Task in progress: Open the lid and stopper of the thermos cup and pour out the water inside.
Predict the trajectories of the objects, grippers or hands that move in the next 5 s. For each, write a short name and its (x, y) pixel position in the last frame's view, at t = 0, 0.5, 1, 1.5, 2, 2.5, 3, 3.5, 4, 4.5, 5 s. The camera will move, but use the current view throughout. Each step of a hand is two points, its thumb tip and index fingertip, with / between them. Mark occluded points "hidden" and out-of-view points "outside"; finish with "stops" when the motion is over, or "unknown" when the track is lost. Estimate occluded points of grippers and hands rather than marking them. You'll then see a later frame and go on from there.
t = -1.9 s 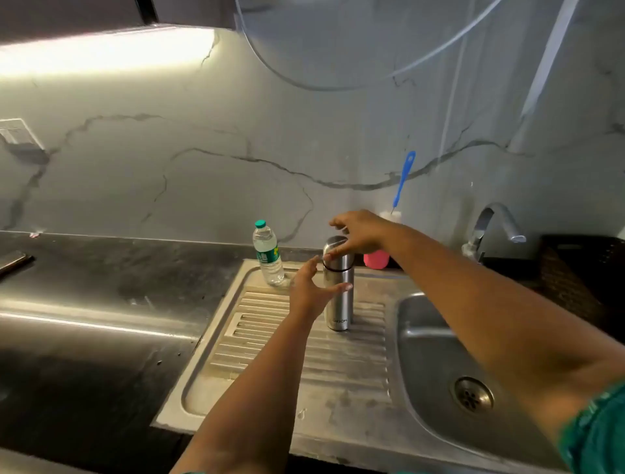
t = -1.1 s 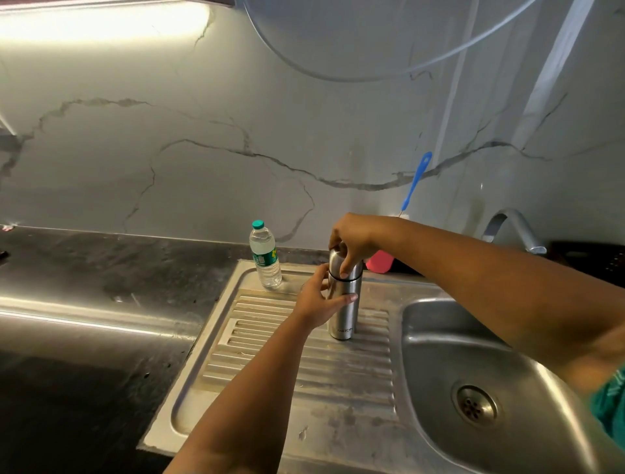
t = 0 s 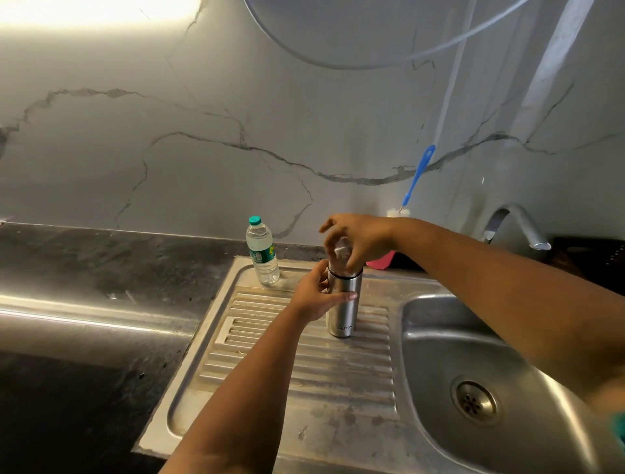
stainless steel thermos body: (343, 306) (343, 307) (343, 306) (343, 306) (343, 306) (343, 306) (342, 304) (311, 315) (303, 318) stops
steel cup-shaped thermos lid: (345, 260) (345, 259) (345, 259) (344, 257) (344, 258) (343, 257) (345, 250) (357, 285) (356, 327) stops
left hand: (354, 298)/(341, 265) (354, 298)/(339, 265) (354, 297)/(340, 267) (354, 298)/(340, 271) (355, 297)/(339, 269) (356, 296)/(338, 268) (355, 297)/(344, 272) (324, 307)/(311, 282) (313, 312)/(301, 286) (317, 314)/(299, 283) (316, 311)/(297, 278)
right hand: (339, 267)/(324, 250) (332, 270)/(320, 240) (336, 266)/(327, 241) (330, 273)/(320, 235) (329, 269)/(329, 239) (331, 266)/(337, 239) (341, 260)/(333, 230) (352, 295)/(357, 271) (353, 341)/(354, 313) (328, 249)/(332, 242) (280, 280)/(295, 262)

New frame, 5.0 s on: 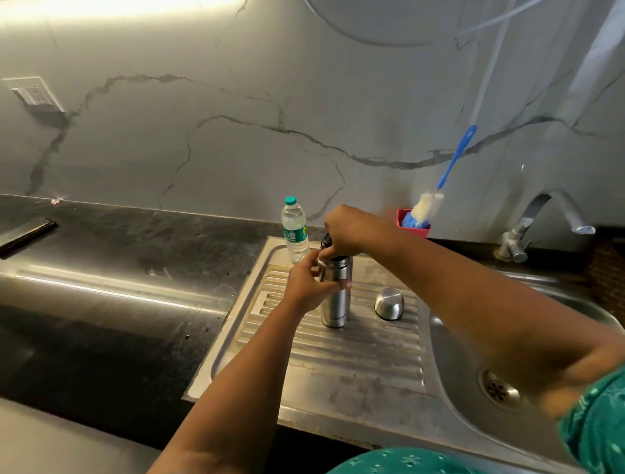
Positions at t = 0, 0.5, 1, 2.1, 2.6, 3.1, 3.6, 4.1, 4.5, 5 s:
black thermos stopper: (331, 244) (331, 244) (331, 244) (331, 245) (331, 243) (332, 241) (330, 240) (330, 242) (336, 237) (360, 224)
right hand: (318, 253)/(332, 237) (318, 251)/(336, 239) (314, 251)/(335, 241) (325, 267)/(312, 234) (322, 258)/(318, 234) (321, 255)/(327, 226) (321, 251)/(327, 230) (323, 253)/(321, 232) (346, 252)/(318, 231) (365, 233)/(356, 218)

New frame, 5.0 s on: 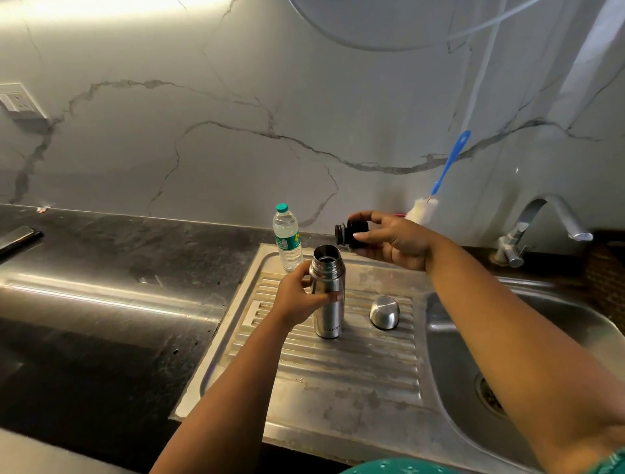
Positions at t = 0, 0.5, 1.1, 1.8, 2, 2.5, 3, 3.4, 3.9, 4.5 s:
stainless steel thermos body: (328, 299) (313, 299) (309, 300) (309, 302) (312, 311) (403, 346) (533, 363) (546, 375) (534, 370) (535, 371)
black thermos stopper: (353, 234) (345, 299) (342, 304) stops
left hand: (340, 297)/(327, 266) (328, 297)/(312, 266) (320, 299)/(307, 266) (317, 319)/(302, 284) (320, 329)/(304, 293) (413, 371)/(390, 324) (534, 376)/(513, 339) (508, 391)/(489, 366) (480, 386)/(466, 361) (438, 369)/(399, 336)
right hand: (357, 243)/(348, 227) (351, 308)/(335, 290) (344, 321)/(338, 282) (313, 324)/(315, 282) (316, 333)/(319, 289) (402, 374)/(408, 313) (520, 385)/(536, 334) (532, 394)/(536, 340) (528, 389)/(531, 351) (529, 392)/(530, 352)

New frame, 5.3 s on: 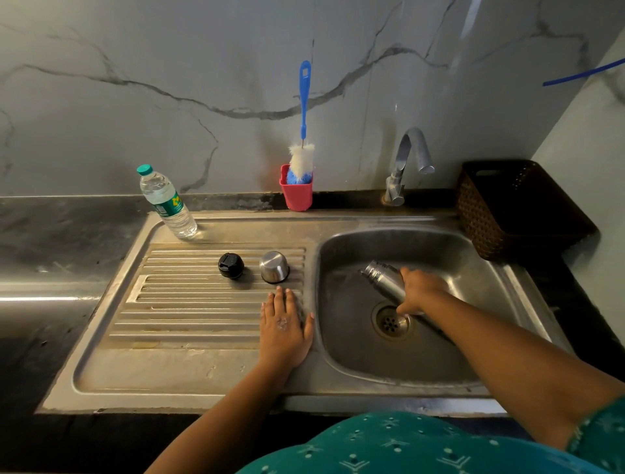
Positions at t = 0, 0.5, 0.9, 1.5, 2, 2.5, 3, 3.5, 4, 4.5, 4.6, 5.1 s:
stainless steel thermos body: (404, 295) (407, 294) (409, 294) (411, 292) (413, 292) (412, 292) (412, 292) (413, 291) (418, 291) (420, 289) stops
right hand: (402, 319)/(405, 283) (407, 317)/(409, 282) (413, 316)/(414, 281) (413, 316)/(413, 280) (415, 318)/(414, 281) (415, 318)/(412, 280) (415, 319)/(412, 280) (416, 318)/(411, 279) (419, 317)/(414, 278) (420, 314)/(413, 273) (420, 314)/(413, 272) (419, 305)/(412, 269)

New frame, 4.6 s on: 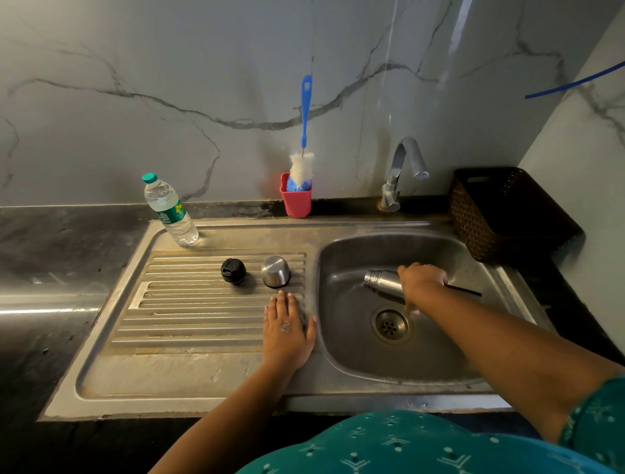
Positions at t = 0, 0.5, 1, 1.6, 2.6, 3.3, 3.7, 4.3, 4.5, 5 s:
stainless steel thermos body: (418, 290) (420, 287) (419, 284) (415, 277) (403, 273) (405, 278) (404, 290) (315, 257) (272, 246) (176, 231)
left hand: (314, 313)/(288, 289) (314, 314)/(287, 290) (314, 313)/(287, 289) (314, 314)/(287, 290) (314, 313)/(288, 290) (314, 315)/(289, 291) (314, 314)/(288, 290) (285, 273)/(270, 226) (251, 271)/(243, 235) (192, 266)/(168, 249)
right hand: (418, 314)/(411, 274) (418, 306)/(410, 271) (416, 302)/(407, 269) (406, 288)/(396, 262) (400, 282)/(381, 260) (399, 288)/(382, 267) (399, 302)/(384, 272) (304, 271)/(310, 231) (266, 262)/(260, 222) (185, 211)/(207, 147)

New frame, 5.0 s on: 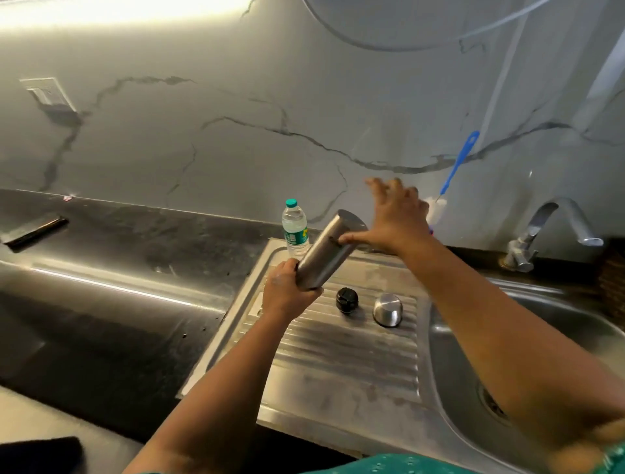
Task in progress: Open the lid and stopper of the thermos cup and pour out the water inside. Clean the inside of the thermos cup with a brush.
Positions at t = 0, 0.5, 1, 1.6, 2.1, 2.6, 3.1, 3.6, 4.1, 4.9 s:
stainless steel thermos body: (325, 256) (309, 256) (307, 256) (307, 259) stops
blue-handled bottle brush: (446, 185) (446, 185) (446, 185) (446, 185) (446, 185) (446, 185) (446, 185) (439, 185) (455, 166) (525, 193)
left hand: (321, 289)/(302, 269) (323, 288)/(307, 270) (322, 291)/(306, 266) (318, 295)/(306, 271) (316, 296)/(300, 269) (328, 312)/(325, 310) (392, 286)/(388, 280) (415, 250)/(407, 245) (420, 241)/(413, 239) (529, 203)/(541, 206)
right hand: (342, 240)/(367, 186) (317, 265)/(321, 243) (316, 267)/(322, 245) (313, 272)/(317, 245) (314, 274)/(320, 248) (367, 257)/(380, 248) (452, 152)/(472, 149) (464, 145)/(458, 143) (496, 115)/(487, 119) (567, 186)/(557, 179)

